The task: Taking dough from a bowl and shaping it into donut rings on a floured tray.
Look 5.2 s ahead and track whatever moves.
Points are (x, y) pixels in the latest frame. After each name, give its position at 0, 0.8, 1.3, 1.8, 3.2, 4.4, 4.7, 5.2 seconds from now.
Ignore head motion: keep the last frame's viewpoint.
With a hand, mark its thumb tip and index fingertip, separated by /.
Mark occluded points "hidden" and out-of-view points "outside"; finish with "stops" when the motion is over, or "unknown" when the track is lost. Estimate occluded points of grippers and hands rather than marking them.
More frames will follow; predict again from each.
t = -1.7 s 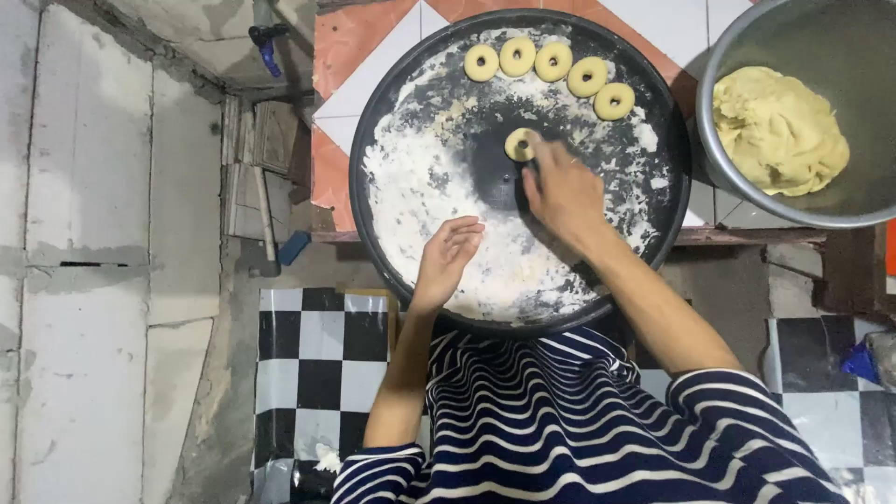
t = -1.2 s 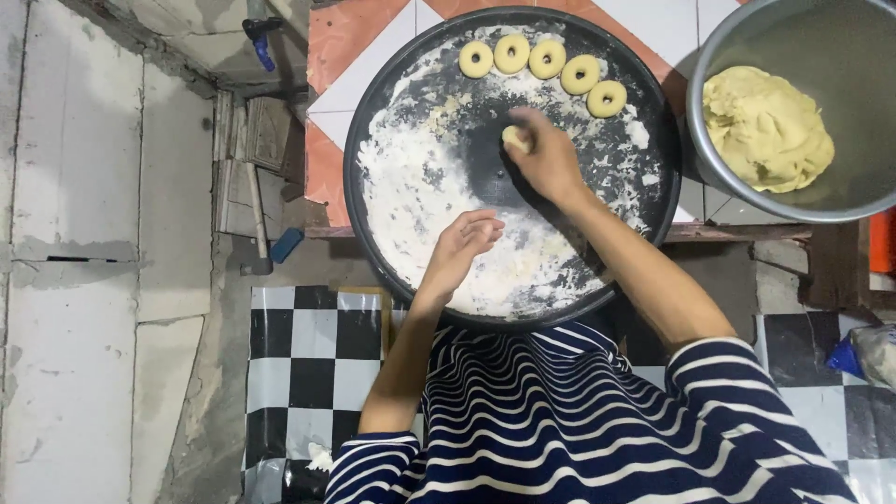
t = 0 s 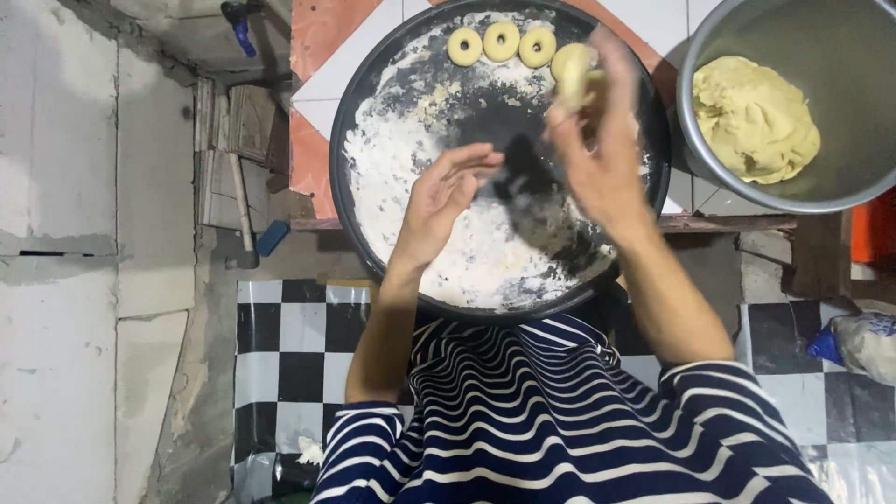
yellow dough ring: (574, 80) (508, 146) (494, 164) (514, 162) (501, 152) (429, 60) stops
left hand: (476, 178)/(491, 145) (470, 217)/(471, 203) (446, 146)/(500, 152) (473, 177)/(494, 140) (459, 186)/(468, 188) (441, 229)/(434, 207) stops
right hand: (554, 106)/(592, 40) (505, 173)/(496, 147) (551, 147)/(525, 117) (519, 167)/(533, 128) (498, 166)/(500, 119) (424, 128)/(430, 118) (429, 118)/(432, 102) (431, 113)/(439, 85)

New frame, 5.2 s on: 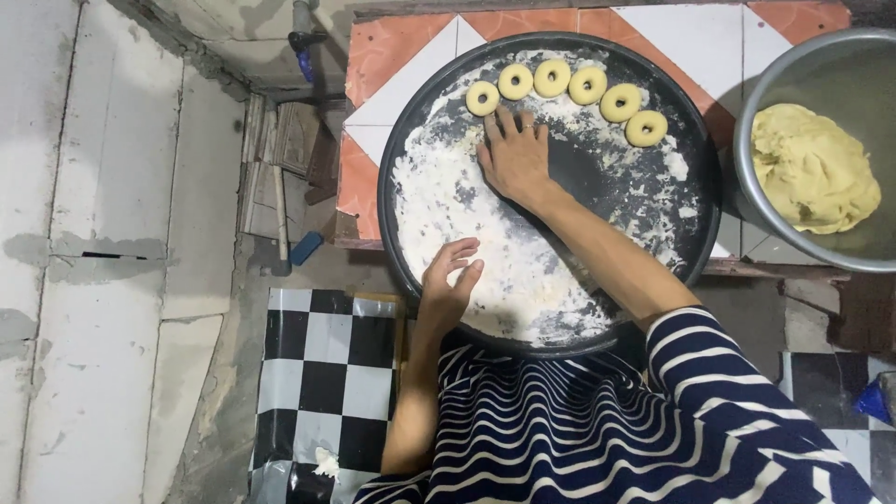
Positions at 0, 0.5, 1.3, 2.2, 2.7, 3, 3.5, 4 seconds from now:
small piece of yellow dough: hidden hidden hidden (850, 131) outside (725, 122) (553, 176) (558, 188)
left hand: (481, 263)/(477, 242) (483, 212)/(486, 199) (759, 148)/(796, 110) (818, 124)/(873, 117) outside (750, 107)/(755, 78) (570, 177)/(567, 156) (577, 206)/(565, 176)
right hand: (480, 147)/(489, 120) (487, 272)/(482, 242) (778, 202)/(830, 107) (788, 168)/(815, 139) (816, 180)/(813, 102) (777, 169)/(806, 109) (629, 204)/(639, 141) (579, 207)/(577, 152)

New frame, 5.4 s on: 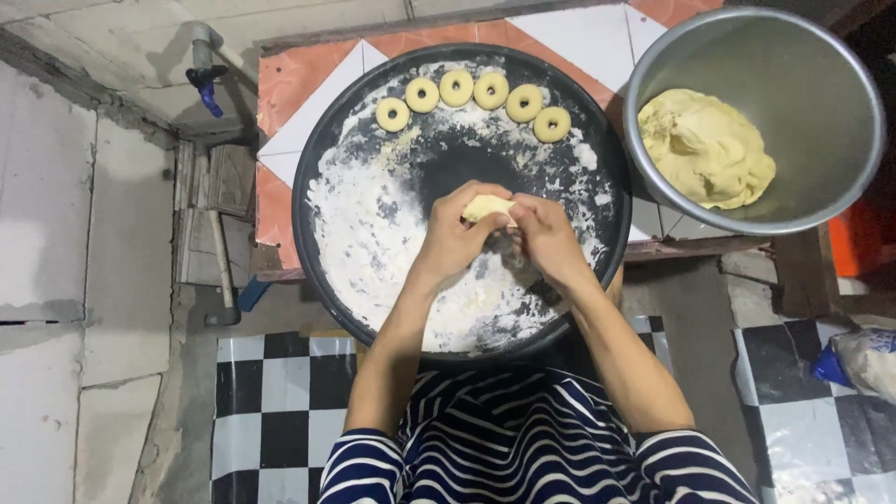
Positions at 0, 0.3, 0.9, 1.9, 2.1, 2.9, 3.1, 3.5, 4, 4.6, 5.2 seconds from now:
small piece of yellow dough: (489, 210) (440, 192) (426, 208) (468, 208) (466, 211) (491, 191) (491, 204) (483, 219) (423, 220) (418, 206) (505, 181)
left hand: (511, 216)/(511, 194) (451, 183)/(455, 166) (405, 174)/(430, 220) (497, 212)/(488, 163) (490, 211)/(488, 197) (495, 212)/(485, 213) (495, 220)/(474, 202) (495, 214)/(502, 207) (413, 169)/(430, 221) (375, 169)/(423, 210) (438, 192)/(464, 170)
right hand: (511, 202)/(507, 222) (617, 229)/(611, 237) (803, 140)/(797, 97) (484, 210)/(485, 169) (474, 219)/(485, 184) (517, 186)/(529, 169) (493, 207)/(497, 186) (498, 207)/(500, 215) (608, 170)/(608, 183) (495, 221)/(509, 151) (508, 174)/(489, 174)

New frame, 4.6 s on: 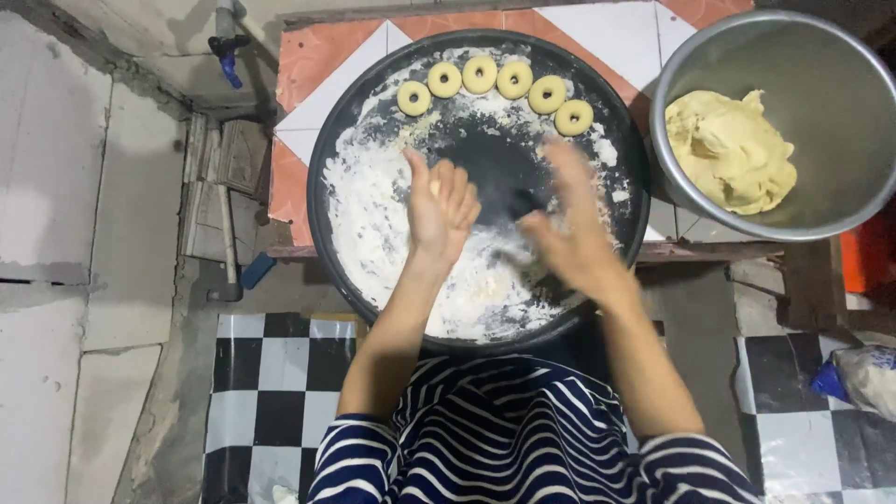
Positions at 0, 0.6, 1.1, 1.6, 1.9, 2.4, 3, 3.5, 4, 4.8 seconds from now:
small piece of yellow dough: (438, 192) (525, 173) (491, 221) (523, 226) (465, 190) (470, 189) (506, 187) (487, 194) (493, 193) (470, 206)
left hand: (397, 151)/(442, 196) (460, 179)/(485, 158) (445, 154)/(485, 125) (542, 233)/(523, 172) (470, 179)/(488, 183) (450, 157)/(474, 193) (490, 199)/(505, 159) (485, 175)/(500, 165) (498, 207)/(511, 164) (456, 166)/(486, 176)
right hand: (517, 210)/(534, 142) (529, 166)/(510, 164) (500, 174)/(494, 146) (612, 134)/(626, 100) (565, 163)/(575, 139) (498, 197)/(489, 188) (511, 191)/(496, 195) (482, 220)/(501, 164) (481, 214)/(520, 188) (493, 250)/(494, 246)

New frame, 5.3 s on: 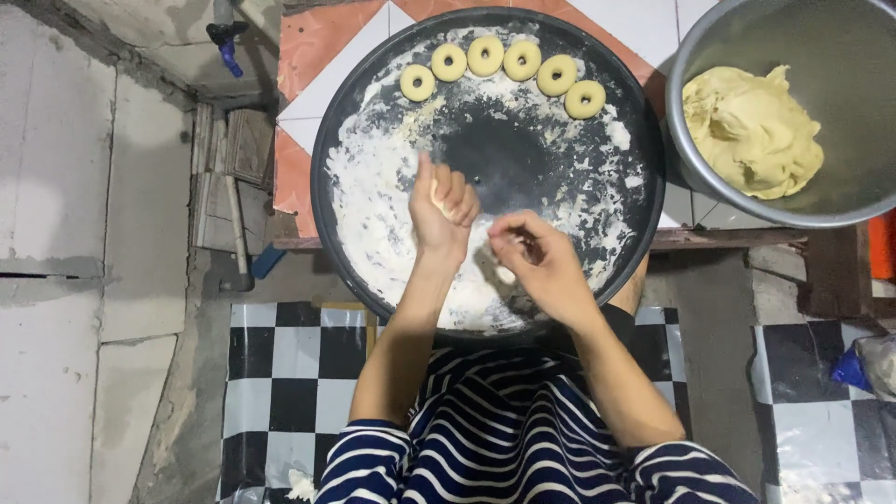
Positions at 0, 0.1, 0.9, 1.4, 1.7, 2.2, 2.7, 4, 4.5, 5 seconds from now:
small piece of yellow dough: (442, 197) (468, 177) (463, 181) (461, 180) (439, 190) (433, 204) (491, 180) (523, 203) (528, 190) (513, 182)
left hand: (414, 153)/(435, 201) (413, 155)/(467, 157) (459, 165)/(488, 183) (465, 183)/(475, 154) (426, 179)/(457, 195) (435, 165)/(448, 200) (458, 188)/(492, 155) (527, 274)/(513, 139) (536, 227)/(506, 130) (557, 297)/(551, 186)
right hand: (498, 248)/(491, 233) (486, 233)/(481, 194) (478, 226)/(465, 232) (502, 206)/(485, 243) (497, 216)/(485, 243) (467, 255)/(460, 242) (471, 201)/(490, 144) (546, 107)/(524, 52) (584, 97)/(585, 44) (558, 82)/(552, 56)

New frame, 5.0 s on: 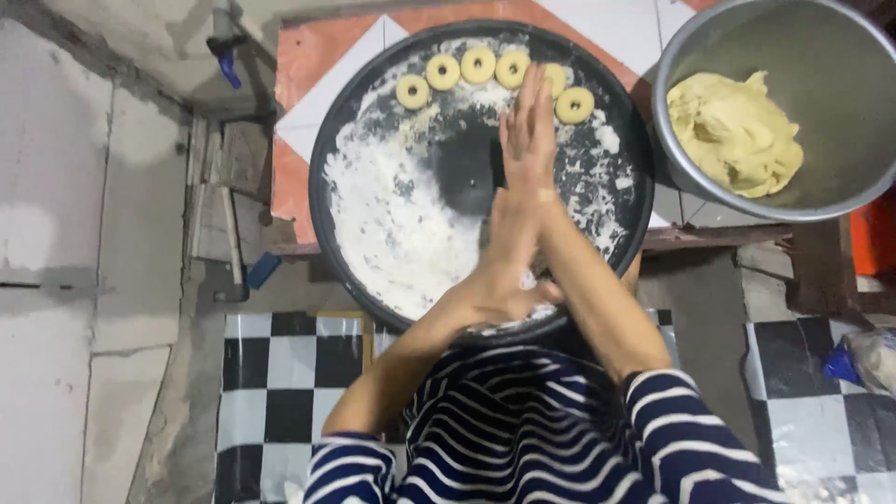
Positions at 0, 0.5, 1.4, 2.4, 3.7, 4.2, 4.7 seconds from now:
small piece of yellow dough: (509, 185) (496, 178) (499, 193) (497, 187) (476, 208) (457, 180) (492, 200)
left hand: (554, 292)/(546, 188) (533, 163)/(557, 149) (494, 199)/(510, 175) (497, 180)/(512, 152) (449, 155)/(490, 175) (423, 149)/(464, 144) (486, 160)/(501, 141)
right hand: (549, 90)/(542, 67) (505, 198)/(461, 175) (573, 113)/(508, 65) (502, 184)/(487, 204) (492, 264)/(529, 180) (512, 236)/(537, 176) (505, 233)/(495, 232)

